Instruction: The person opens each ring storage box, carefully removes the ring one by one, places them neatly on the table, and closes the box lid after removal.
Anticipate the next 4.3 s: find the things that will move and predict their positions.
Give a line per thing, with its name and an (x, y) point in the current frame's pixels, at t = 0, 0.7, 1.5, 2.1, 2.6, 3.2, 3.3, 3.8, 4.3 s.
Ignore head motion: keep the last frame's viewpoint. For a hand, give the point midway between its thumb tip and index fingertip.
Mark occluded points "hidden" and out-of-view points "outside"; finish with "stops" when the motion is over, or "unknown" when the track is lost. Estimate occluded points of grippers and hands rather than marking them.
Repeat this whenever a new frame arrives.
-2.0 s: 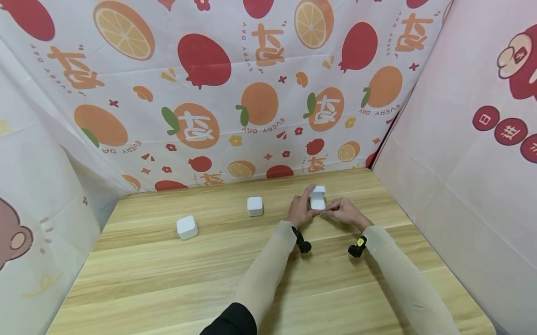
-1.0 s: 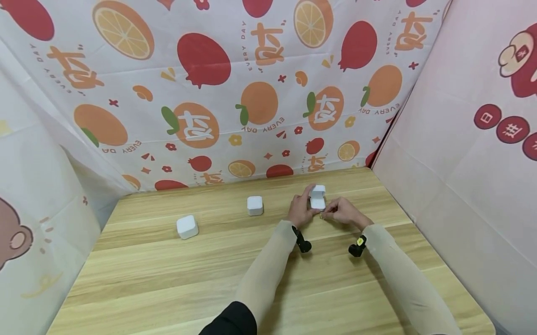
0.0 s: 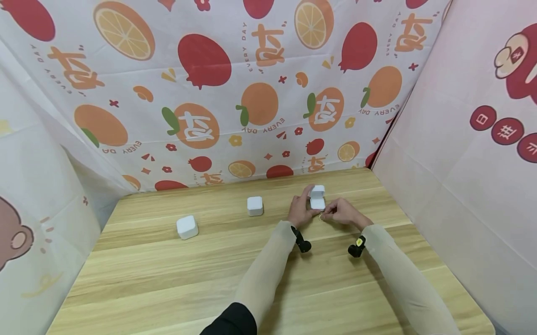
left hand: (303, 198) (302, 196) (299, 194) (298, 194) (294, 195) (285, 187) (284, 185) (271, 180) (251, 179)
right hand: (309, 219) (309, 219) (310, 219) (309, 217) (312, 210) (317, 199) (317, 196) (311, 182) (299, 176)

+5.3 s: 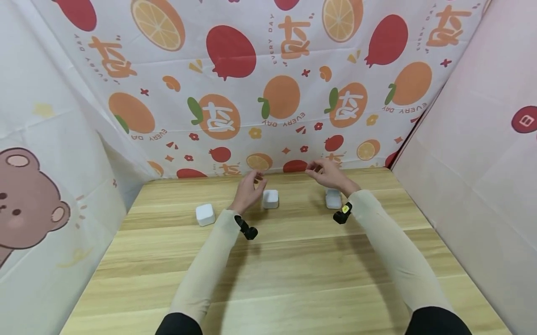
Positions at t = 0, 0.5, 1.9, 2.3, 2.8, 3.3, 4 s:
left hand: (252, 178) (247, 182) (250, 193) (251, 195) (251, 199) stops
right hand: (293, 172) (277, 174) (265, 192) (264, 195) (262, 198) stops

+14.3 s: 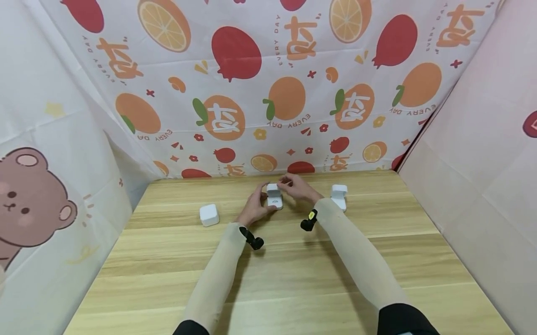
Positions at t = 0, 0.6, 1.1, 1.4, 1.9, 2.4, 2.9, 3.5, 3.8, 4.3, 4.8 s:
right hand: (264, 183) (266, 189) (266, 196) (265, 198) (266, 200) stops

